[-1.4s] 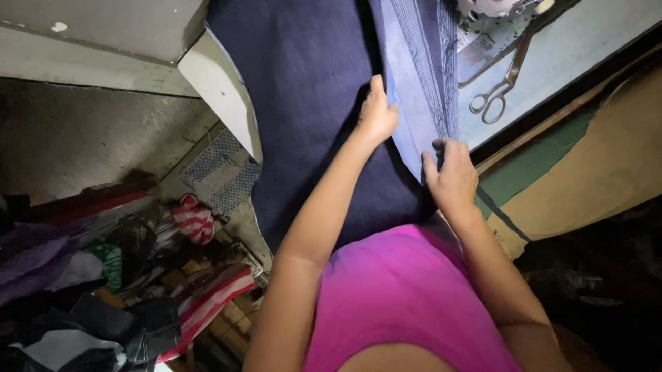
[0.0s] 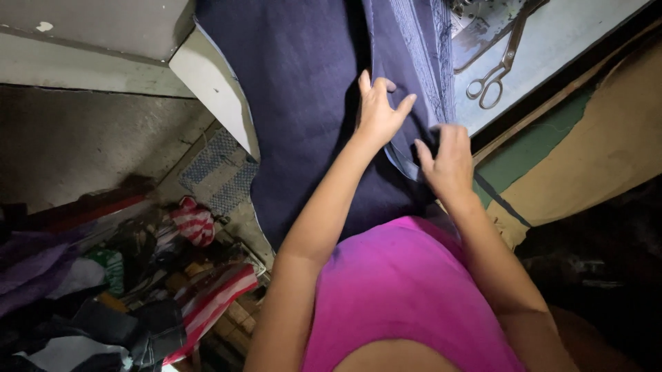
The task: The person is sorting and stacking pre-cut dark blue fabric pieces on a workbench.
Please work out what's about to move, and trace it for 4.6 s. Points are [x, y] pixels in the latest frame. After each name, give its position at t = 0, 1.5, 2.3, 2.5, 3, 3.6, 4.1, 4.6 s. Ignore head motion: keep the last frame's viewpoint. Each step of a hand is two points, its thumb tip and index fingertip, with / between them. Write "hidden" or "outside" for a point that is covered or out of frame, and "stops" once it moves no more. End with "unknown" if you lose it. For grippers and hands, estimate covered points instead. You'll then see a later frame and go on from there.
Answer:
stack of dark blue denim pieces: [326, 109] [337, 100] [334, 104] [332, 100] [332, 101] [334, 86] [298, 134] [298, 141]
left hand: [412, 98]/[392, 91] [355, 120]/[347, 121] [398, 100]/[392, 100] [392, 97]/[392, 88] [245, 83]/[241, 93] [265, 74]/[224, 64] [236, 102]/[244, 93] [287, 167]/[281, 160]
right hand: [417, 143]/[435, 130] [428, 138]/[443, 136] [413, 145]/[419, 127] [450, 126]/[452, 118] [437, 101]/[448, 90] [400, 54]/[429, 39] [359, 174]/[332, 150] [335, 193]/[324, 162]

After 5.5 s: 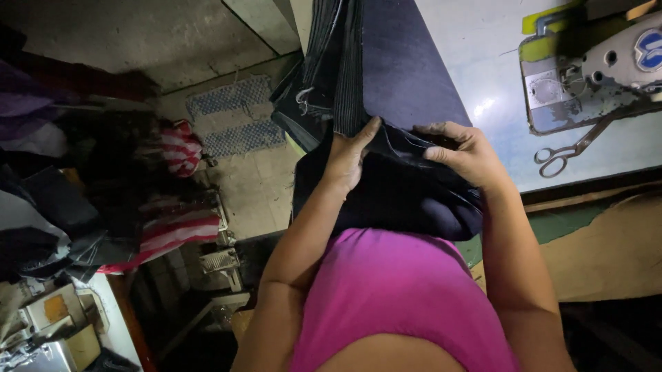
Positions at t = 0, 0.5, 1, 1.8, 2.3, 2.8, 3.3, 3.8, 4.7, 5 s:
stack of dark blue denim pieces: [393, 114] [418, 108] [429, 105] [429, 102] [429, 107] [441, 100] [436, 96] [437, 100] [436, 101] [442, 96]
left hand: [384, 120]/[368, 107] [381, 119]/[370, 105] [385, 112]/[365, 107] [381, 111]/[362, 103] [355, 103]/[369, 97] [371, 90]/[373, 90] [370, 91]/[371, 96] [364, 93]/[376, 97] [363, 91]/[366, 88] [367, 89]/[375, 92]
right hand: [414, 154]/[417, 132] [538, 95]/[577, 63] [415, 153]/[419, 138] [428, 140]/[431, 137] [572, 93]/[602, 64] [451, 132]/[452, 128] [513, 105]/[527, 86] [440, 135]/[445, 133] [554, 82]/[549, 88] [442, 146]/[451, 121]

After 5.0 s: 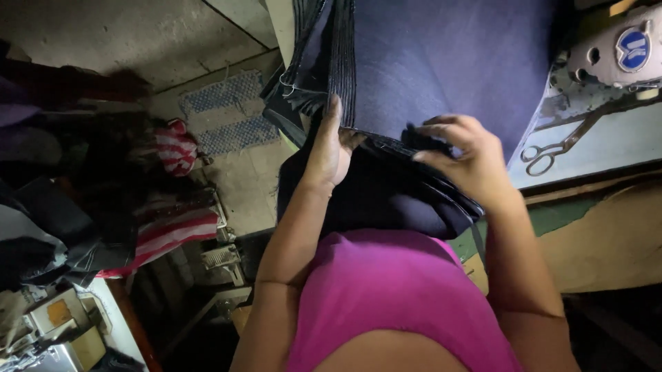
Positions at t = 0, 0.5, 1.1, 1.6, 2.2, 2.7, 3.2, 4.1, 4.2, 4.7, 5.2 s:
left hand: [335, 98]/[347, 98] [334, 100]/[344, 95] [331, 100]/[345, 94] [351, 107]/[350, 108] [376, 103]/[353, 96] [371, 107]/[352, 96] [364, 111]/[346, 93] [334, 96]/[345, 99] [336, 97]/[347, 97] [347, 106]/[350, 103] [356, 116]/[358, 105]
right hand: [413, 156]/[421, 130] [411, 143]/[414, 139] [411, 152]/[415, 149] [438, 132]/[438, 134] [396, 130]/[401, 115] [400, 114]/[400, 120] [567, 63]/[583, 52] [399, 139]/[401, 131] [415, 133]/[414, 130] [413, 124]/[401, 115] [389, 115]/[391, 118]

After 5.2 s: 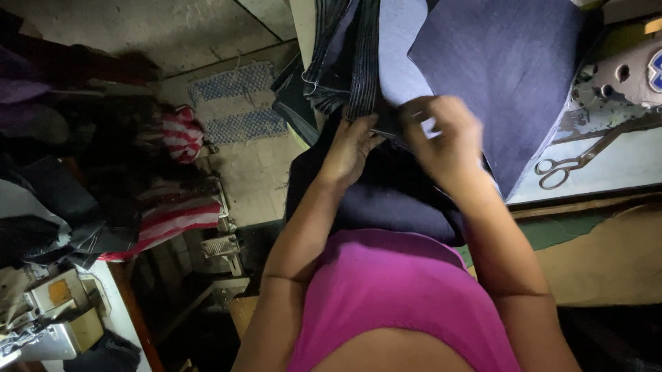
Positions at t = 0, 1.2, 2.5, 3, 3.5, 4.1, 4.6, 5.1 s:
left hand: [375, 117]/[378, 105] [382, 100]/[371, 83] [363, 97]/[365, 90] [361, 98]/[365, 90] [361, 96]/[367, 84] [365, 93]/[371, 83] stops
right hand: [411, 118]/[413, 121] [592, 52]/[584, 62] [406, 150]/[422, 127] [411, 132]/[414, 134] [590, 109]/[590, 74] [409, 138]/[415, 126] [419, 134]/[422, 131] [407, 143]/[416, 126]

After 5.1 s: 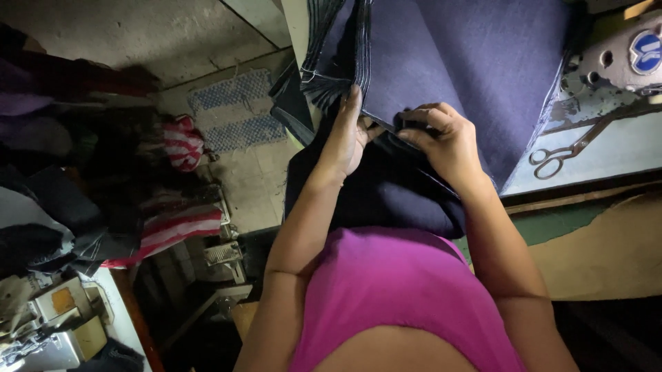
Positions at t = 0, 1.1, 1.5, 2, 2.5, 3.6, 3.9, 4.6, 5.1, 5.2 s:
left hand: [355, 88]/[363, 80] [350, 90]/[355, 88] [352, 83]/[359, 80] [361, 88]/[375, 74] [372, 84]/[373, 70] [391, 93]/[384, 70] [397, 86]/[382, 68] [416, 107]/[386, 71] [409, 98]/[380, 72] [404, 98]/[373, 74]
right hand: [398, 132]/[405, 115] [404, 141]/[416, 127] [406, 139]/[410, 129] [417, 126]/[417, 120] [436, 114]/[434, 111] [575, 65]/[611, 27] [422, 131]/[437, 109] [458, 107]/[467, 94] [436, 117]/[450, 97] [442, 112]/[460, 96]

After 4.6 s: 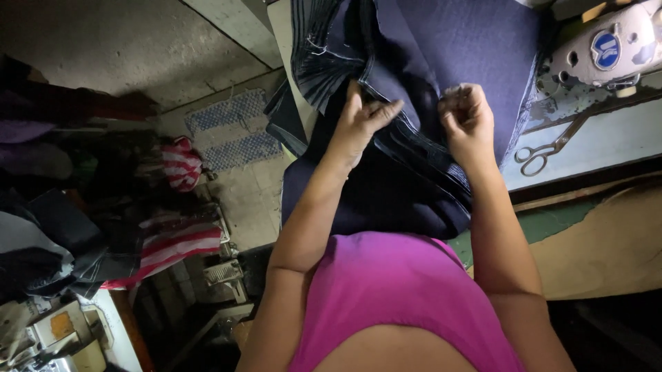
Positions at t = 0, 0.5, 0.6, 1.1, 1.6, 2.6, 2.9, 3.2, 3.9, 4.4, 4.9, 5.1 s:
left hand: [402, 107]/[372, 76] [395, 99]/[367, 78] [390, 100]/[360, 80] [381, 103]/[365, 76] [390, 98]/[358, 77] [390, 93]/[367, 81] [378, 92]/[367, 75] [354, 82]/[353, 69] [372, 86]/[361, 73] [396, 91]/[365, 74] [394, 91]/[365, 80] [389, 95]/[370, 81]
right hand: [441, 106]/[448, 93] [421, 116]/[433, 96] [426, 111]/[442, 95] [412, 132]/[425, 116] [413, 126]/[423, 111] [398, 105]/[402, 92] [449, 82]/[433, 86] [439, 102]/[450, 103] [406, 121]/[416, 106] [406, 114]/[412, 102] [431, 106]/[442, 100] [513, 86]/[506, 71]

